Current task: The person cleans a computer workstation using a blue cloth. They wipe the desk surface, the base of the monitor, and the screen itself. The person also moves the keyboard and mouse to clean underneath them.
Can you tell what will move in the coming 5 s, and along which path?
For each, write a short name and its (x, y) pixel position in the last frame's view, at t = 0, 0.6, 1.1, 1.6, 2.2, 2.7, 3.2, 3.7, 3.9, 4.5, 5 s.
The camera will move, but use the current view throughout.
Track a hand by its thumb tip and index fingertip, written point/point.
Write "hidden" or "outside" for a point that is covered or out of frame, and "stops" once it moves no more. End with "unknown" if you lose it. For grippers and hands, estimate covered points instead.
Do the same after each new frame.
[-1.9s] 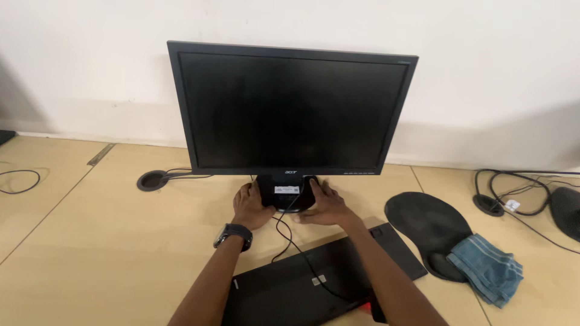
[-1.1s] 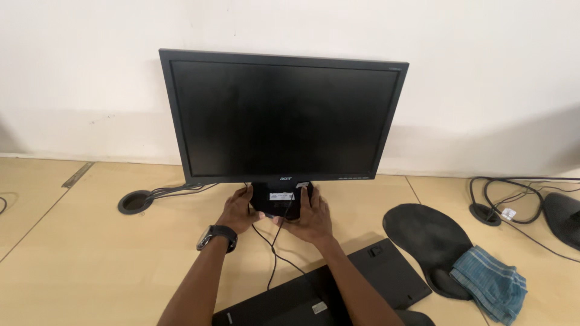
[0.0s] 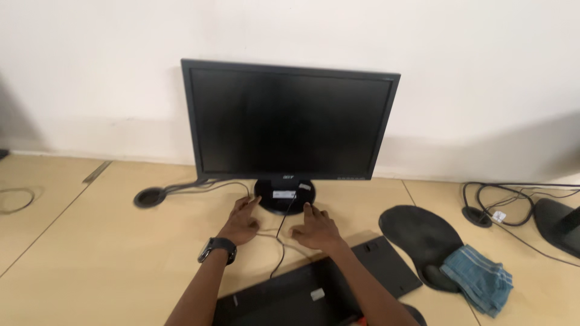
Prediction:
black keyboard: (313, 292) (313, 292) (312, 282) (295, 259) (305, 260) (322, 238) (344, 181) (296, 227) (291, 240) (301, 252) (293, 249)
black wired mouse: (411, 316) (411, 316) (411, 316) (427, 272) (431, 246) stops
left hand: (255, 223)/(257, 197) (302, 284)/(277, 213) (314, 325)/(326, 246) (270, 303)/(285, 225) (266, 311)/(285, 235) (296, 297)/(309, 215) (333, 241)/(317, 167) (301, 225)/(313, 221) (276, 226)/(282, 220) (217, 237)/(194, 229) (288, 263)/(266, 228)
right hand: (291, 233)/(309, 204) (333, 279)/(332, 238) (363, 320)/(342, 253) (404, 262)/(396, 242) (377, 232)/(396, 241) (408, 193)/(404, 203) (369, 183)/(352, 189) (330, 280)/(333, 198) (333, 299)/(319, 212) (355, 291)/(320, 224) (347, 220)/(340, 203)

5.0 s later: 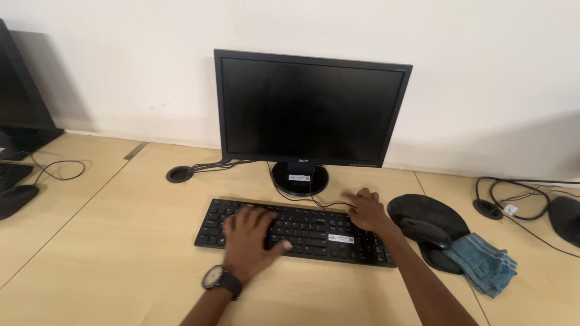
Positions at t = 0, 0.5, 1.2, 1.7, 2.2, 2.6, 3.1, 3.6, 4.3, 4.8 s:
black keyboard: (295, 233) (282, 228) (286, 226) (279, 220) (276, 215) stops
black wired mouse: (425, 233) (425, 233) (407, 235) (389, 234) (387, 232) (382, 229) stops
black mouse pad with wrist rest: (430, 223) (430, 223) (430, 223) (430, 223) (430, 223) (430, 223) (430, 223) (430, 223) (415, 226) (414, 189)
left hand: (290, 244)/(272, 212) (310, 263)/(295, 218) (311, 260)/(291, 208) (305, 250)/(284, 199) (300, 246)/(279, 196) (300, 244)/(280, 196) (297, 237)/(281, 198) stops
right hand: (349, 211)/(343, 195) (339, 210)/(345, 212) (392, 233)/(397, 209) (380, 233)/(381, 217) (377, 233)/(378, 218) (375, 231)/(378, 216) (418, 231)/(421, 226) (437, 236)/(461, 227) (431, 229)/(453, 230) (456, 187)/(458, 182)

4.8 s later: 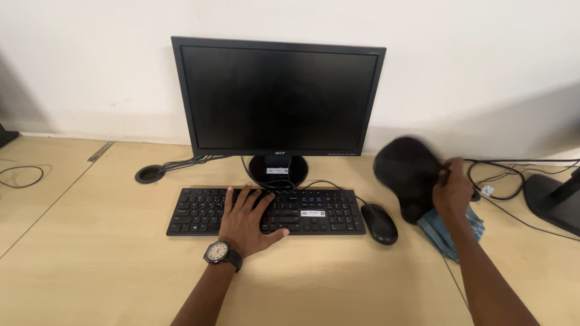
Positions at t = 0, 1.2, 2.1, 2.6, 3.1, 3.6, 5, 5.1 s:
black mouse pad with wrist rest: (410, 176) (356, 169) (351, 178) stops
folded blue cloth: (449, 231) (449, 231) (449, 231) (449, 231) (449, 231) (429, 222) outside outside
left hand: (288, 232)/(268, 195) (287, 233)/(269, 196) (290, 232)/(271, 196) (289, 232)/(271, 195) (289, 230)/(272, 193) (317, 238)/(298, 196) (381, 321)/(361, 283) (381, 320)/(365, 282)
right hand: (446, 170)/(448, 165) (358, 181)/(359, 182) (322, 197)/(324, 210) (312, 255)/(322, 256) (377, 209)/(380, 205) (392, 219)/(404, 199) outside/(412, 296) outside/(421, 295)

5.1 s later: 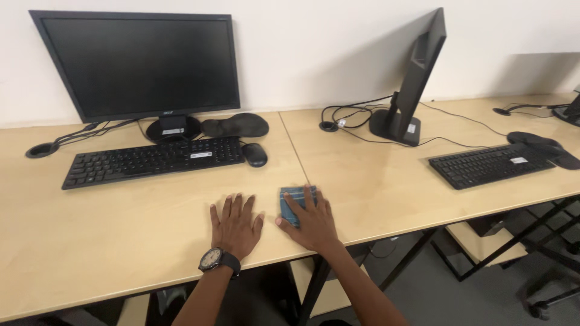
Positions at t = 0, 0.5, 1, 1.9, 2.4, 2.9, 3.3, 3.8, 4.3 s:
folded blue cloth: (299, 206) (300, 182) (299, 173) (325, 171) stops
left hand: (261, 216)/(251, 197) (282, 196)/(272, 178) (285, 190)/(281, 173) (313, 212)/(299, 191) (351, 228)/(321, 202) (338, 243)/(340, 200) stops
right hand: (278, 223)/(287, 195) (284, 194)/(291, 173) (289, 185)/(292, 167) (343, 190)/(350, 172) (362, 256)/(348, 209) (369, 234)/(349, 204) (375, 206)/(408, 189) (415, 200)/(417, 206) (416, 210)/(416, 210)

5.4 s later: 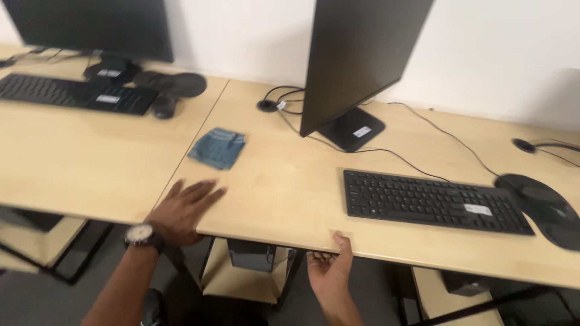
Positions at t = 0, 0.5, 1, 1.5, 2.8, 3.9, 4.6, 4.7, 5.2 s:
folded blue cloth: (217, 149) (217, 149) (217, 149) (217, 149) (217, 149) (238, 140) (259, 122) (258, 121) (255, 117)
left hand: (191, 228)/(225, 187) (191, 228)/(223, 185) (182, 236)/(215, 186) (234, 252)/(235, 191) (254, 175)/(228, 155) (216, 152)/(218, 134) (222, 133)/(214, 120) stops
right hand: (336, 236)/(331, 240) (225, 200)/(242, 161) (234, 187)/(243, 154) (240, 210)/(242, 183) (258, 204)/(264, 182) (225, 164)/(217, 138) (247, 129)/(258, 115) (246, 127)/(256, 114) (251, 136)/(261, 122)

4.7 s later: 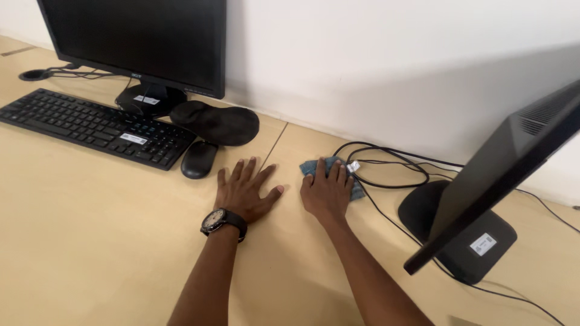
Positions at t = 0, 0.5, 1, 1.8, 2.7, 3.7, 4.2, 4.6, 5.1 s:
folded blue cloth: (332, 178) (331, 178) (334, 187) (360, 184) (356, 186) (355, 154) (375, 163) (401, 167) (364, 195)
left hand: (282, 188)/(272, 165) (284, 186)/(271, 162) (282, 188)/(269, 163) (279, 188)/(267, 162) (281, 189)/(266, 162) (279, 188)/(265, 162) (282, 188)/(267, 161) (284, 188)/(269, 161) (260, 191)/(253, 169)
right hand: (310, 177)/(324, 158) (318, 194)/(331, 175) (315, 191)/(323, 172) (338, 181)/(351, 166) (339, 182)/(346, 169) (340, 150)/(348, 152) (356, 165)/(366, 157) (406, 172)/(407, 160) (336, 189)/(350, 177)

